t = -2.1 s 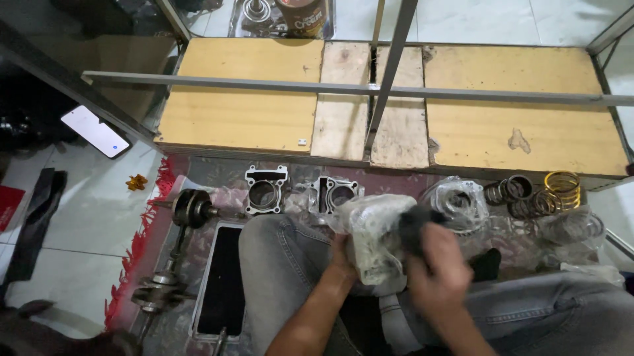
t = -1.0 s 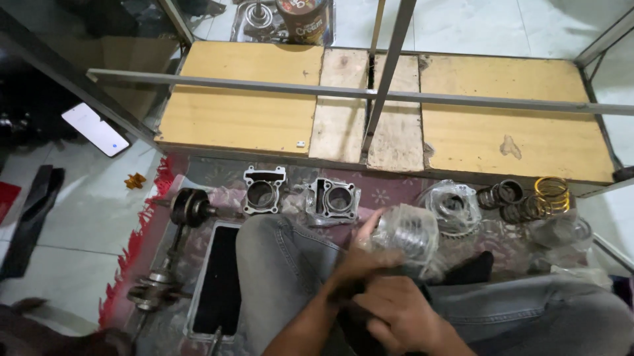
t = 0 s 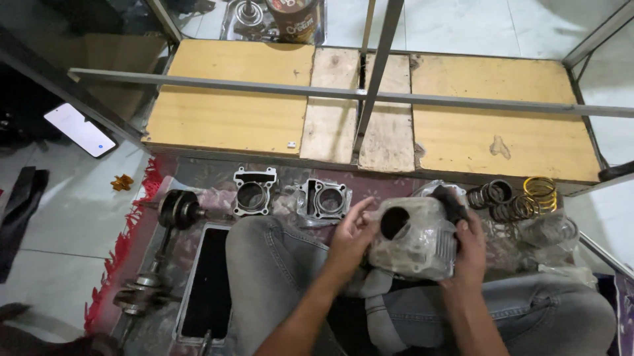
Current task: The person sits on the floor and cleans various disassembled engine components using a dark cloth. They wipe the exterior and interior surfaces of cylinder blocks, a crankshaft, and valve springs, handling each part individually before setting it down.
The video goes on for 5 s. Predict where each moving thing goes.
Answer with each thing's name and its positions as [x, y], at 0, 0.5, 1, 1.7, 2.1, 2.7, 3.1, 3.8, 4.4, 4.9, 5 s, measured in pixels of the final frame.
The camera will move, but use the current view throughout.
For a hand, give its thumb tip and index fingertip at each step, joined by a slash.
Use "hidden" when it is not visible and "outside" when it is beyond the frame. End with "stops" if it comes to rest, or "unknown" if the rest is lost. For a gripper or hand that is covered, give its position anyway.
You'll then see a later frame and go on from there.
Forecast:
dark cloth: [451, 206] [403, 216] [430, 234] [475, 235] [488, 225] [423, 249] [426, 274] [450, 283] [476, 293] [398, 241] [386, 246]
plastic-wrapped square cylinder block: [414, 237] [378, 246] [384, 215] [368, 232] [377, 243] [383, 238] [390, 239] [375, 251] [376, 246] [365, 230] [361, 224]
left hand: [373, 223]/[372, 202] [351, 214]/[381, 217] [331, 208]/[344, 190] [324, 220]/[352, 201] [340, 231]/[364, 200] [365, 254]/[373, 194] [370, 262]/[378, 197] [340, 272]/[366, 210] [328, 231]/[358, 193] [325, 215]/[358, 196] [326, 214]/[359, 201]
right hand: [454, 224]/[449, 205] [412, 237]/[406, 222] [433, 233]/[428, 220] [508, 211]/[485, 192] [504, 212]/[493, 203] [430, 278]/[415, 261] [443, 293]/[419, 265] unknown

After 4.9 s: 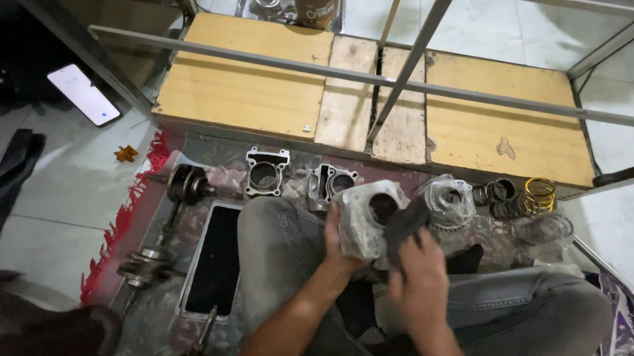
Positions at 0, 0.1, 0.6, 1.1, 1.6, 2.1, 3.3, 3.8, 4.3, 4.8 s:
dark cloth: [406, 227] [394, 232] [344, 285] [573, 213] [562, 213] [559, 211] [473, 249] [488, 226] [504, 201] [537, 208]
plastic-wrapped square cylinder block: [371, 218] [366, 212] [365, 207] [425, 180] [402, 177] [403, 180] [403, 188] [406, 185] [399, 185] [399, 185]
plastic-wrapped rounded cylinder block: [447, 200] [447, 200] [447, 200] [447, 200] [447, 200] [447, 200] [447, 200] [447, 200] [454, 197] [466, 191]
left hand: [332, 201]/[366, 185] [332, 200]/[365, 190] [327, 193]/[344, 172] [423, 214]/[433, 162] [403, 206]/[409, 159] [412, 210]/[403, 162] [402, 218]/[415, 174] [404, 215]/[419, 176] [448, 221]/[463, 177] [468, 220]/[471, 167]
right hand: [398, 261]/[400, 234] [385, 264]/[388, 240] [358, 272]/[350, 251] [616, 220]/[590, 211] [605, 220]/[582, 211] [606, 212]/[581, 200] [417, 243]/[426, 243] [431, 228]/[429, 226] [523, 195]/[521, 186] [562, 205]/[559, 197]

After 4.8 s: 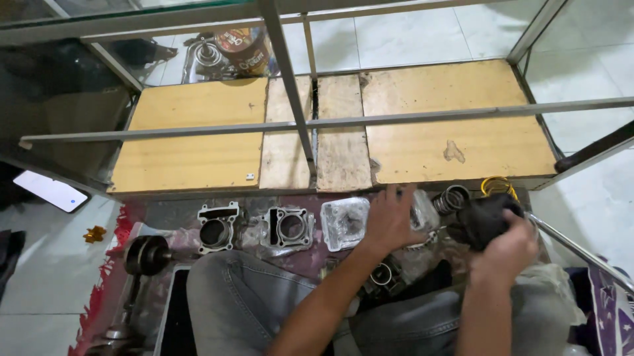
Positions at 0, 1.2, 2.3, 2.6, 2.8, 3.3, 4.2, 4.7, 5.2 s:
dark cloth: [485, 220] [358, 252] [346, 237] [288, 256] [276, 263] [335, 254] [369, 216] [406, 211] [344, 258]
plastic-wrapped rounded cylinder block: [414, 212] [285, 264] [289, 239] [300, 238] [299, 241] [271, 242] [348, 263] [337, 269] [344, 289]
left hand: [421, 242]/[413, 187] [258, 249]/[304, 219] [271, 236]/[285, 216] [278, 240]/[296, 224] [276, 240]/[302, 226] [254, 257]/[270, 229] [297, 248]/[324, 227] [341, 288]/[344, 244] [351, 309]/[349, 255]
right hand: [507, 213]/[506, 204] [366, 279]/[364, 259] [341, 247]/[347, 242] [300, 288]/[295, 260] [291, 292]/[278, 270] [324, 282]/[320, 272] [392, 233]/[381, 231] [431, 218]/[411, 194] [353, 266]/[345, 249]

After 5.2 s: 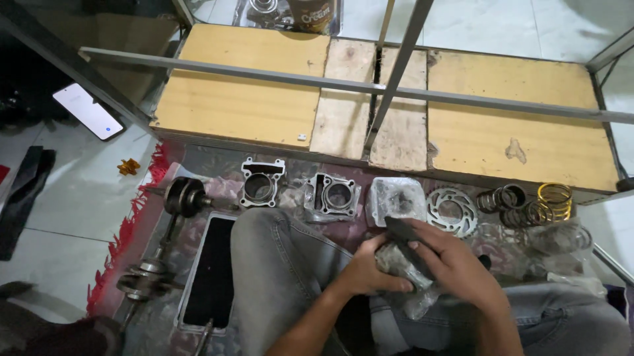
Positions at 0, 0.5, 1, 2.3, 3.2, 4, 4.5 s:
dark cloth: [406, 237] [607, 223] [620, 239] [529, 209] [378, 234] [374, 237] [372, 264]
plastic-wrapped rounded cylinder block: [406, 267] [463, 227] [485, 201] [467, 205] stops
dark coil spring: [501, 199] [501, 199] [501, 199] [445, 173] [364, 200] [363, 204] [367, 212]
left hand: [405, 287]/[403, 236] [458, 263]/[443, 196] [494, 237]/[484, 177] [476, 182]/[467, 160] [347, 180]/[365, 178] [349, 178]/[368, 184] [354, 183]/[373, 180]
right hand: [416, 247]/[407, 228] [622, 223]/[602, 224] outside [563, 208]/[544, 202] [380, 255]/[376, 218] [376, 248]/[375, 212] [381, 253]/[375, 242]

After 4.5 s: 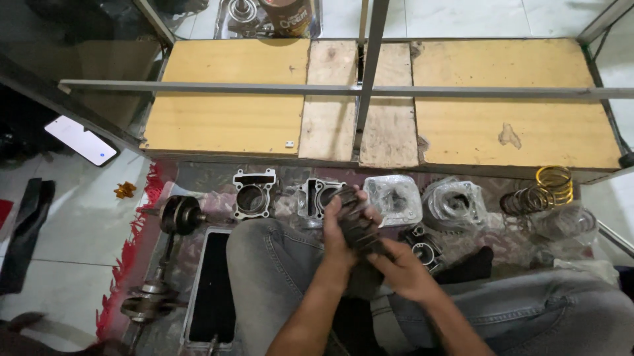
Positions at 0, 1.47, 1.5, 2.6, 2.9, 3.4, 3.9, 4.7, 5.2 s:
dark cloth: [365, 272] [356, 261] [356, 261] [376, 242] [363, 260] [362, 274] [361, 264] [359, 260] [366, 273]
dark coil spring: [356, 220] [355, 209] [356, 209] [356, 197] [363, 215] [353, 217] [357, 221] [358, 218] [356, 214]
left hand: [337, 195]/[356, 189] [345, 187]/[360, 194] [343, 188]/[357, 193] [340, 191]/[365, 187] [353, 190]/[369, 197] [341, 199]/[355, 192] [345, 192]/[360, 198] [353, 196]/[373, 202] [339, 197]/[358, 190]
right hand: [372, 260]/[365, 250] [361, 254]/[357, 231] [360, 254]/[356, 232] [377, 243]/[369, 233] [385, 255]/[364, 223] [380, 262]/[369, 244] [379, 261]/[354, 231] [369, 252]/[353, 227] [378, 251]/[362, 240]

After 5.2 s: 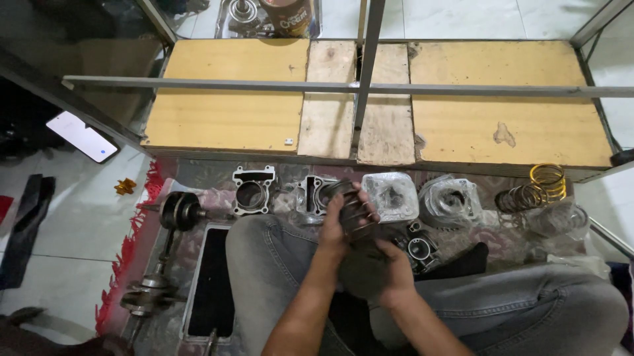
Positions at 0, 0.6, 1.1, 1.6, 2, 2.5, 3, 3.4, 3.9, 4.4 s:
dark cloth: [364, 269] [453, 201] [429, 208] [371, 250] [368, 267] [369, 247] [365, 238] [370, 235] [373, 258] [367, 248]
dark coil spring: [354, 211] [378, 208] [389, 204] [357, 211] [358, 217] [363, 217] [351, 206] [362, 210] [363, 215] [357, 214]
left hand: [337, 193]/[356, 187] [371, 207]/[379, 197] [377, 215]/[374, 190] [331, 186]/[355, 194] [346, 197]/[360, 195] [356, 192]/[366, 195] [329, 185]/[353, 192] [342, 189]/[355, 192] [355, 195]/[364, 195] [350, 187]/[356, 197]
right hand: [375, 248]/[360, 237] [473, 196]/[451, 183] [413, 213]/[413, 200] [369, 259]/[368, 228] [374, 252]/[370, 237] [378, 253]/[367, 229] [370, 244]/[374, 219] [376, 237]/[380, 221] [373, 244]/[362, 226] [369, 240]/[355, 218]

